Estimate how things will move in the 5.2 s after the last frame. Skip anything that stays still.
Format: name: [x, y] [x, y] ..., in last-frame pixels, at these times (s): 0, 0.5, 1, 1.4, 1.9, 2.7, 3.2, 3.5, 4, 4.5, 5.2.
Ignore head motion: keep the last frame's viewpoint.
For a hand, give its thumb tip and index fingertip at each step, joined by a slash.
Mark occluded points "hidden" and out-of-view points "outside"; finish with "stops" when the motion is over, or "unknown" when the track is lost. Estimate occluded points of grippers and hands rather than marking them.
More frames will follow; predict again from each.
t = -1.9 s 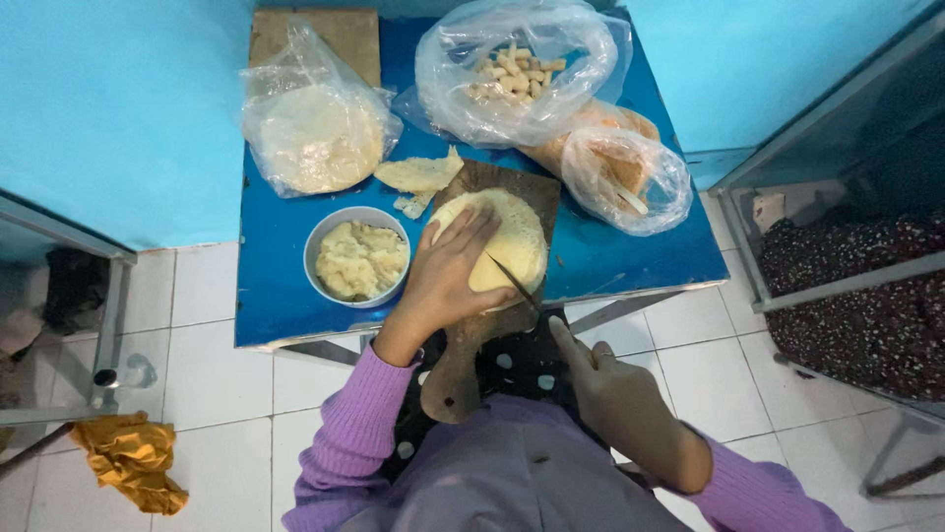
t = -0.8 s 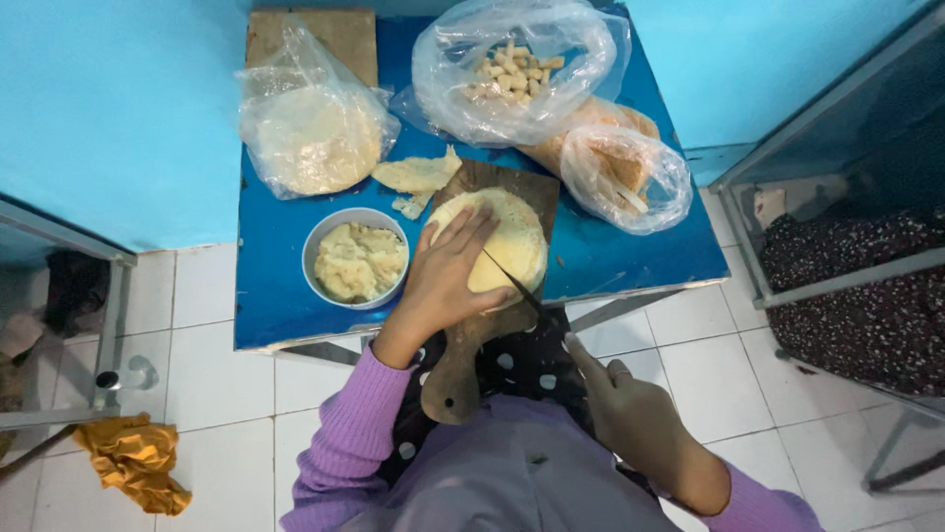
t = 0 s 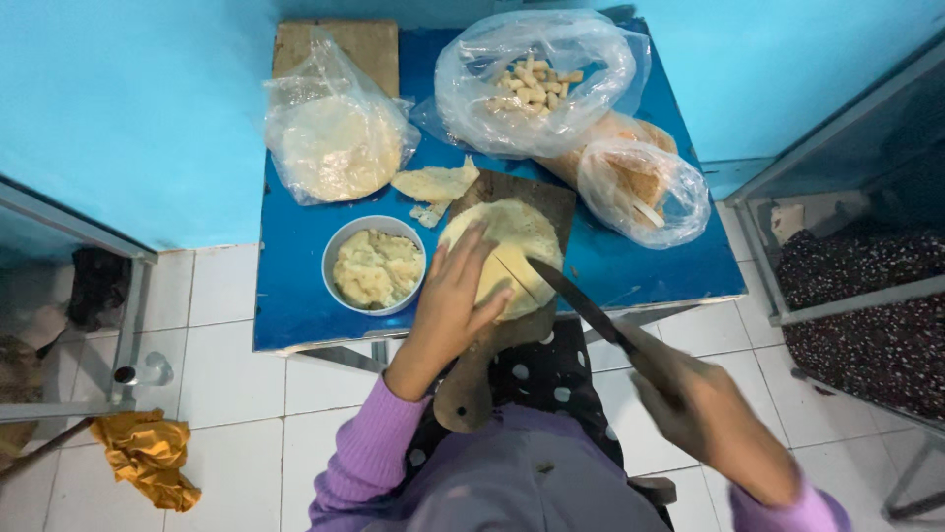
kitchen knife with wooden handle: [598, 321] [522, 276] [516, 270] [516, 267] [512, 265] [502, 258] [505, 261] [515, 278] [543, 314] [645, 373] [609, 253]
left hand: [509, 292]/[490, 239] [490, 295]/[473, 250] [491, 295]/[473, 248] [491, 295]/[473, 248] [491, 296]/[473, 249] [492, 291]/[474, 253] [492, 291]/[473, 252] [490, 292]/[472, 255] [488, 290]/[471, 252] [486, 292]/[469, 252] [507, 325]/[512, 293]
right hand: [636, 383]/[629, 321] [550, 328]/[541, 274] [547, 327]/[532, 272] [543, 322]/[531, 269] [540, 317]/[526, 265] [536, 319]/[520, 266] [546, 327]/[523, 274] [555, 345]/[531, 290] [579, 381]/[561, 322] [681, 439]/[672, 368] [599, 301]/[620, 262]

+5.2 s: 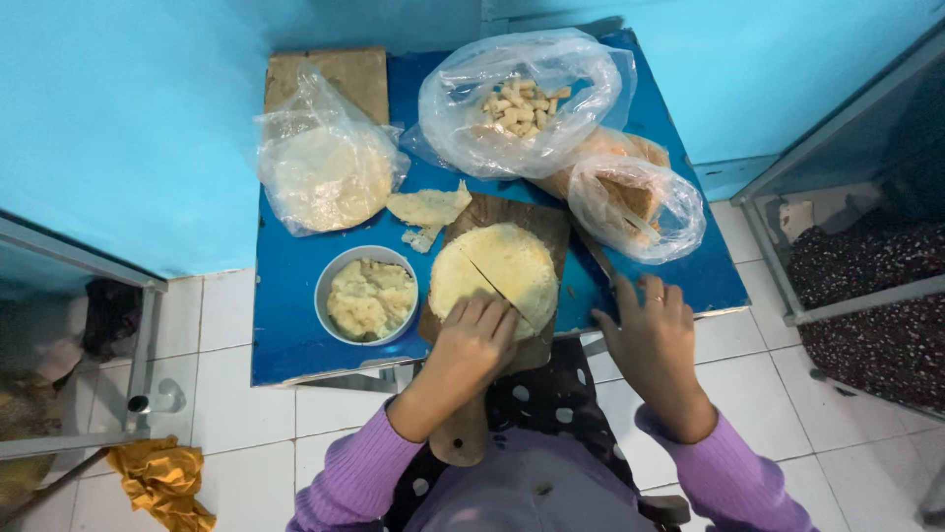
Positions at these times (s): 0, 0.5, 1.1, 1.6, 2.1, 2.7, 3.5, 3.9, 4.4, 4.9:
stack of pale yellow pastry wrappers: [499, 275] [495, 270] [503, 259] [503, 254] [511, 243] [511, 276] [510, 294] [509, 293] [508, 286] [514, 285]
left hand: [508, 344]/[512, 312] [497, 353]/[504, 324] [498, 350]/[501, 325] [501, 354]/[500, 328] [512, 357]/[503, 319] [478, 268]/[462, 253] [481, 272]/[471, 254] [480, 277]/[471, 255] [475, 262]/[467, 238] [460, 263]/[455, 250]
right hand: [601, 316]/[620, 276] [535, 321]/[509, 289] [548, 281]/[550, 232] [556, 263]/[555, 209] [568, 231]/[565, 171] [543, 330]/[522, 298] [484, 283]/[453, 216] [487, 287]/[452, 226] [511, 266]/[500, 205] [629, 321]/[625, 267]

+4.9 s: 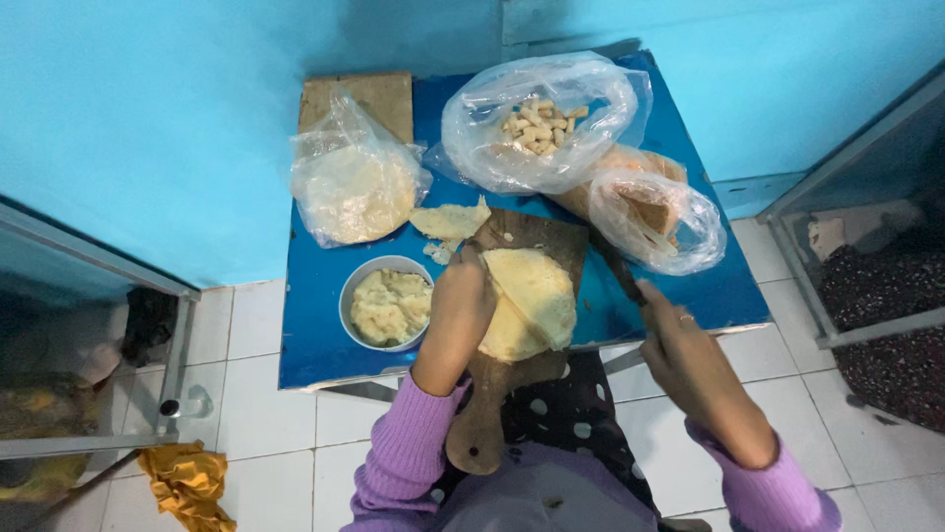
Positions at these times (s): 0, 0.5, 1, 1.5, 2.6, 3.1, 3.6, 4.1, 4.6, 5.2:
kitchen knife with wooden handle: [629, 284] [573, 261] [538, 247] [576, 293] [558, 306] [569, 307] [534, 319] [516, 306] [522, 312] [552, 347]
left hand: [479, 276]/[474, 263] [487, 276]/[476, 264] [485, 277]/[479, 246] [535, 372]/[531, 337] [488, 298]/[484, 274] [493, 286]/[473, 273] [489, 289]/[463, 258] stops
right hand: [648, 336]/[643, 281] [578, 312]/[597, 285] [543, 301]/[564, 267] [568, 339]/[593, 305] [585, 325]/[581, 301] [583, 355]/[588, 314] [557, 374]/[550, 325] [541, 383]/[529, 315] [544, 375]/[532, 317] [592, 426]/[575, 368]

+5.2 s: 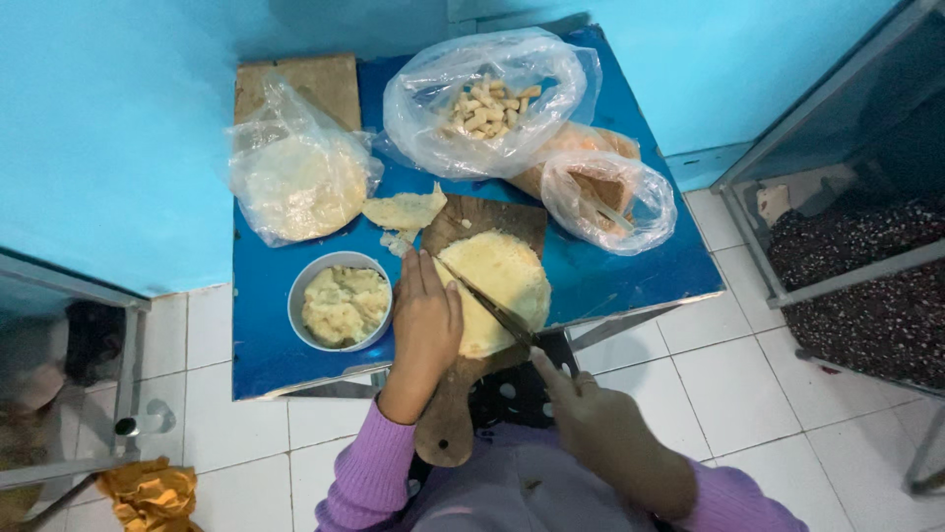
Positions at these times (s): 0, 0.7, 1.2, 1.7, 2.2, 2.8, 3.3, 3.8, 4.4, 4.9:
kitchen knife with wooden handle: [518, 332] [538, 311] [534, 314] [531, 316] [519, 318] [522, 318] [529, 317] [528, 319] [527, 322] [517, 320]
half-round stack of pastry wrappers: hidden [472, 320] [468, 321] [470, 321] [471, 322] [353, 217] [316, 192] [304, 184] stops
thin half-round pastry wrapper: hidden hidden hidden hidden hidden [420, 269] [420, 251] [436, 266] [451, 288] [485, 331]
left hand: [450, 284]/[421, 252] [451, 292]/[434, 265] [430, 324]/[440, 289] [445, 291]/[413, 225] [451, 292]/[436, 265] [341, 191]/[328, 146] [281, 148]/[244, 105] [423, 244]/[442, 207] [434, 352]/[448, 310] [462, 318]/[455, 293]
right hand: [563, 405]/[544, 350] [564, 360]/[553, 313] [562, 364]/[551, 315] [554, 365]/[547, 319] [549, 368]/[537, 320] [553, 366]/[543, 318] [557, 362]/[559, 297] [557, 368]/[552, 316] [556, 370]/[550, 319] [548, 366]/[541, 312]

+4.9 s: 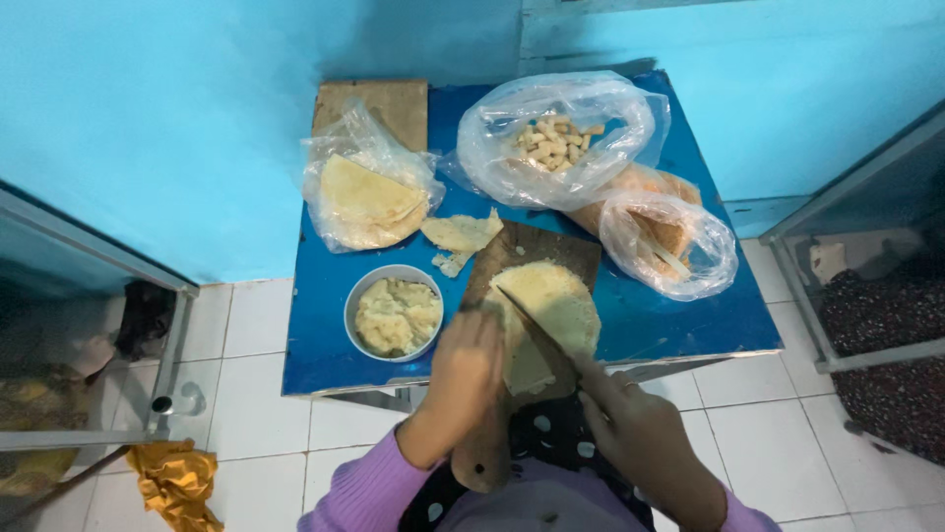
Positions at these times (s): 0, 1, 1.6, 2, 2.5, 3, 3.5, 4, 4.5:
kitchen knife with wooden handle: [555, 352] [486, 271] [539, 259] [559, 335] [562, 338] [556, 337] [544, 331] [571, 351] [579, 348]
stack of pale yellow pastry wrappers: [555, 303] [563, 328] [553, 301] stops
thin half-round pastry wrapper: [521, 359] [525, 356] [527, 359] [529, 359] [528, 358] [529, 358] [528, 358] [518, 356] [430, 216]
left hand: [499, 342]/[495, 317] [494, 299]/[485, 301] [504, 313]/[491, 304] [503, 323]/[496, 298] [504, 322]/[497, 296] [502, 321]/[496, 301] [507, 313]/[488, 300] [496, 314]/[484, 312] [414, 184]/[396, 148]
right hand: [583, 403]/[581, 347] [500, 295]/[506, 267] [553, 310]/[565, 267] [598, 384]/[575, 335] [609, 397]/[574, 339] [606, 396]/[568, 335] [598, 390]/[561, 333] [619, 413]/[594, 353] [616, 406]/[603, 348]

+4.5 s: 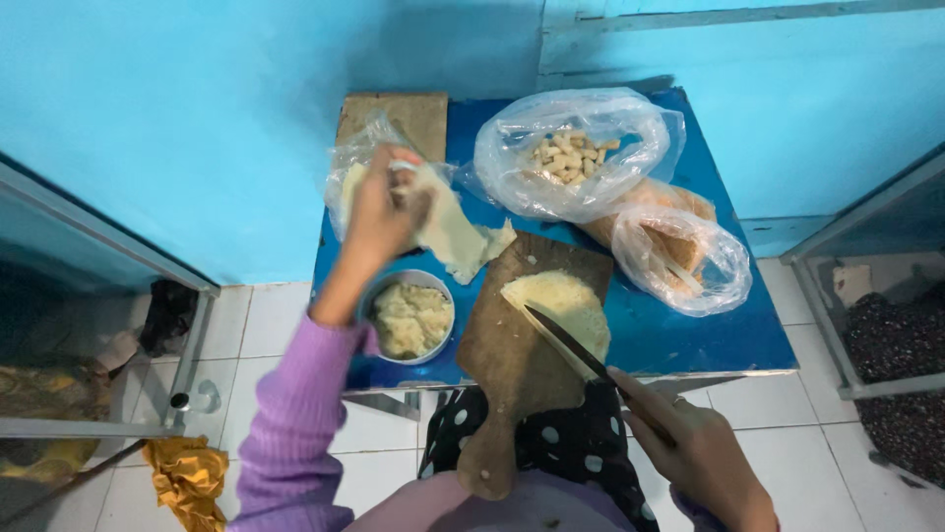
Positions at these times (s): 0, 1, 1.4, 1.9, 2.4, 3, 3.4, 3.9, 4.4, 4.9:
kitchen knife with wooden handle: [589, 361] [613, 286] [612, 280] [641, 274] [557, 247] [626, 265] [605, 252] [631, 297] [598, 361] [594, 355]
stack of pale yellow pastry wrappers: [565, 312] [566, 317] [565, 316] [571, 313] [561, 338] [558, 348] [550, 333] [555, 332] [545, 337] [544, 338]
thin half-round pastry wrapper: [446, 225] [389, 197] stops
left hand: [431, 193]/[415, 158] [531, 307]/[506, 271] [543, 301]/[514, 273] [554, 299]/[529, 254] [563, 326]/[518, 257] [526, 347]/[518, 328] [528, 343]/[513, 319] [549, 380]/[530, 314] [515, 357]/[500, 322] [504, 354]/[493, 340]
right hand: [626, 420]/[613, 362] [620, 340]/[647, 282] [596, 331]/[632, 285] [619, 327]/[644, 309] [580, 324]/[590, 273] [594, 328]/[619, 307] [575, 308]/[600, 288] [610, 354]/[638, 334] [618, 420]/[625, 359] [607, 411]/[621, 358]

